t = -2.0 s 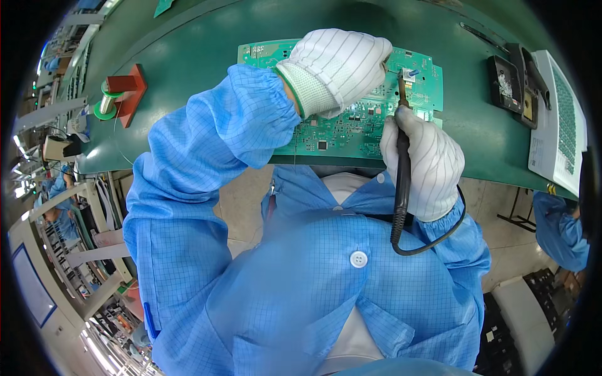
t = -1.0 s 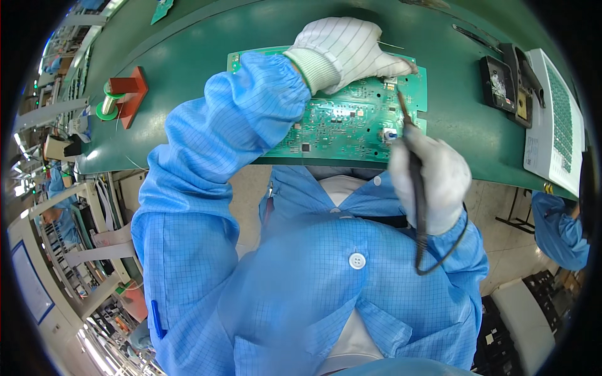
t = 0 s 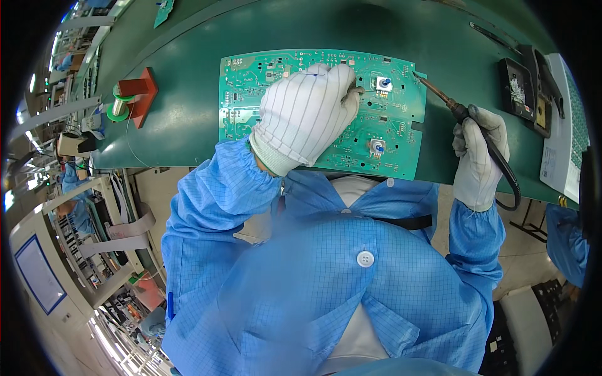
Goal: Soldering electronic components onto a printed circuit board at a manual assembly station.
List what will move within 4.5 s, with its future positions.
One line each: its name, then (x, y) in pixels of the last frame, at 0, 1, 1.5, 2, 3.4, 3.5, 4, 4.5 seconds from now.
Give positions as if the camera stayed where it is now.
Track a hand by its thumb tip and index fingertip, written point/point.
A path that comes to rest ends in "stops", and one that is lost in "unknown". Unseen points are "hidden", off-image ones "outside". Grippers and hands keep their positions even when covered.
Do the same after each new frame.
soldering iron with black handle: (470, 122) (384, 159) (471, 140) (461, 138) (441, 145) stops
thin solder wire: (362, 89) (352, 74) (359, 91) (362, 89) (353, 93) (353, 94) (356, 97) (362, 97)
left hand: (352, 90)/(339, 86) (338, 75)/(326, 76) (341, 87)/(333, 85) (346, 85)/(339, 82) (338, 91)/(337, 86) (336, 92)/(336, 87) (345, 99)/(340, 91) (349, 100)/(344, 90)
right hand: (468, 120)/(469, 110) (378, 145)/(375, 135) (462, 140)/(469, 131) (457, 150)/(460, 138) (433, 166)/(437, 145) (433, 166)/(437, 145) (430, 159)/(432, 144) (429, 163)/(429, 148)

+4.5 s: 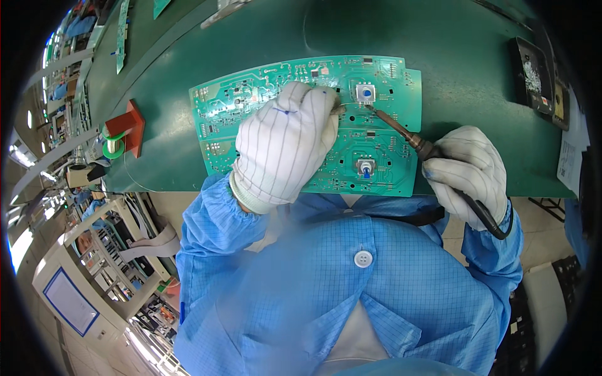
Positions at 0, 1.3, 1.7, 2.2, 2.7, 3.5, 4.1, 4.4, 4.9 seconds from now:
soldering iron with black handle: (435, 158) (432, 163) (428, 160) (428, 159) (536, 144) (454, 165) (443, 171) stops
thin solder wire: (344, 105) (346, 106) (349, 104) (353, 104) (362, 47) (355, 72) (375, 77) (381, 82) (385, 85)
left hand: (330, 110)/(322, 102) (330, 109)/(322, 108) (329, 107)/(319, 108) (331, 110)/(327, 108) (333, 58)/(329, 39) (321, 72)/(323, 64) (354, 60)/(344, 47) (363, 61)/(352, 46) (370, 67)/(364, 45)
right hand: (428, 176)/(425, 164) (423, 178)/(420, 164) (420, 176)/(418, 164) (418, 176)/(414, 164) (535, 148)/(539, 130) (445, 163)/(458, 153) (428, 169)/(436, 162) stops

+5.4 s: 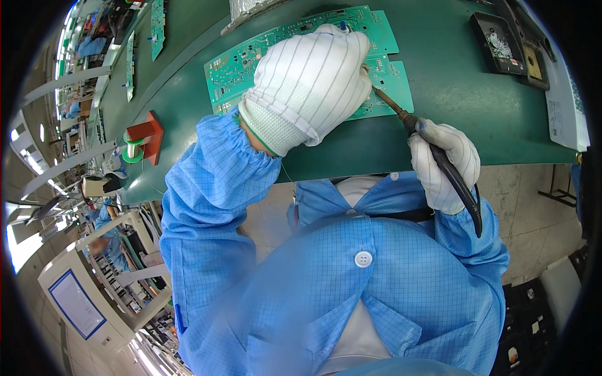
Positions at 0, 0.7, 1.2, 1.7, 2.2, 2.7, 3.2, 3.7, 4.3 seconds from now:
soldering iron with black handle: (428, 141) (426, 144) (433, 145) (423, 166) (369, 163) stops
thin solder wire: (369, 78) (347, 58) (349, 63) (331, 75) (337, 88) (337, 90) (340, 90) stops
left hand: (356, 65)/(349, 52) (372, 83)/(321, 67) (370, 89)/(327, 68) (318, 83)/(314, 78) (320, 89)/(311, 88) (320, 91)/(315, 86) (321, 93)/(317, 87) (321, 95)/(316, 94) (327, 96)/(321, 91)
right hand: (413, 141)/(419, 130) (411, 143)/(414, 135) (420, 143)/(426, 132) (414, 152)/(418, 148) (364, 139)/(355, 132) (354, 139)/(351, 130) (355, 140)/(352, 130) (358, 139)/(352, 127) (358, 141)/(351, 132)

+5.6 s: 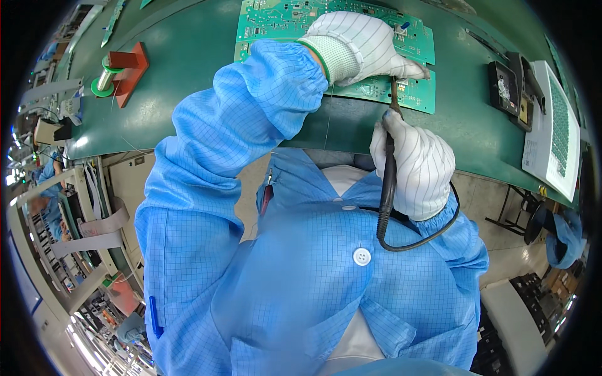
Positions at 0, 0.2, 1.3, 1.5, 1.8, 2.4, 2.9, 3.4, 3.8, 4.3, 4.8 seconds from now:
soldering iron with black handle: (391, 146) (408, 154) (460, 134) (447, 141) (443, 139) (435, 142) (431, 145) (432, 146) (425, 147) stops
thin solder wire: (328, 118) (326, 116) (365, 92) (362, 86) (361, 86) (361, 88) (357, 91) (358, 94) (362, 93) stops
left hand: (424, 80)/(365, 54) (420, 82)/(363, 58) (345, 87)/(338, 86) (342, 83)/(338, 80) (341, 81)/(340, 75) (344, 82)/(339, 74) (339, 87)/(339, 82) (344, 92)/(341, 85) (346, 92)/(342, 82) stops
right hand: (386, 126)/(391, 115) (399, 139)/(406, 131) (458, 136)/(458, 125) (443, 151)/(446, 140) (439, 152)/(442, 140) (429, 154)/(433, 139) (424, 159)/(428, 142) (425, 161)/(429, 145) (416, 158)/(419, 145) stops

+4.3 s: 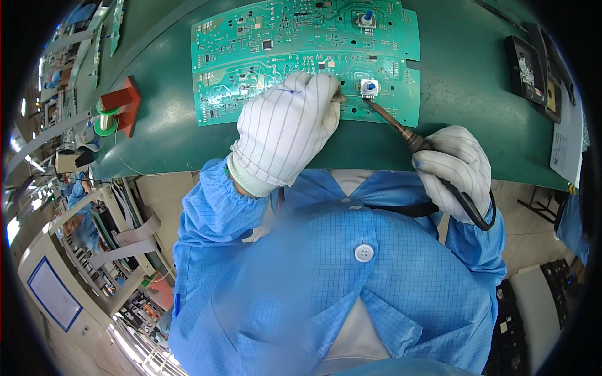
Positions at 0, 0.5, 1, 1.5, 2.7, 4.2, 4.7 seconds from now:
soldering iron with black handle: (428, 155) (425, 155) (431, 159) (422, 156) (550, 132) (519, 98) (521, 94)
thin solder wire: (349, 96) (350, 97) (350, 96) (351, 97) (384, 106) (231, 6) (135, 180)
left hand: (331, 97)/(322, 89) (332, 98)/(321, 92) (331, 98)/(323, 92) (334, 100)/(324, 93) (362, 102)/(359, 97) (226, 10)/(226, 22) (219, 18)/(220, 17)
right hand: (421, 169)/(424, 155) (420, 168)/(421, 154) (424, 172)/(425, 158) (419, 170)/(418, 155) (546, 147)/(553, 136) (524, 104)/(522, 86) (529, 113)/(526, 90)

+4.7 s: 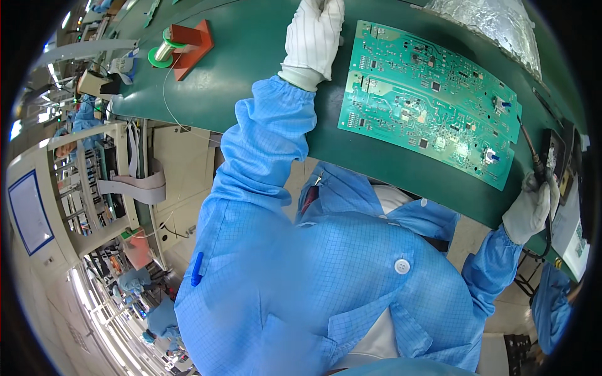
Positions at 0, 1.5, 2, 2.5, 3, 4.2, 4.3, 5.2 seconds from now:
soldering iron with black handle: (541, 174) (550, 181) (582, 202) (578, 156) stops
large green and cream circuit board panel: (436, 101) (439, 130) (439, 131) (441, 133) (451, 129) (437, 141) stops
thin solder wire: (179, 122) (341, 14) (325, 104) (332, 16) (304, 58) (371, 54) stops
left hand: (338, 11)/(332, 9) (358, 50)/(347, 41) (349, 49)/(343, 39) (350, 53)/(335, 45) (348, 102)/(316, 84) (373, 78)/(362, 69) (373, 80)/(366, 67) (363, 77)/(365, 58)
right hand: (542, 190)/(546, 172) (556, 194)/(556, 170) unknown

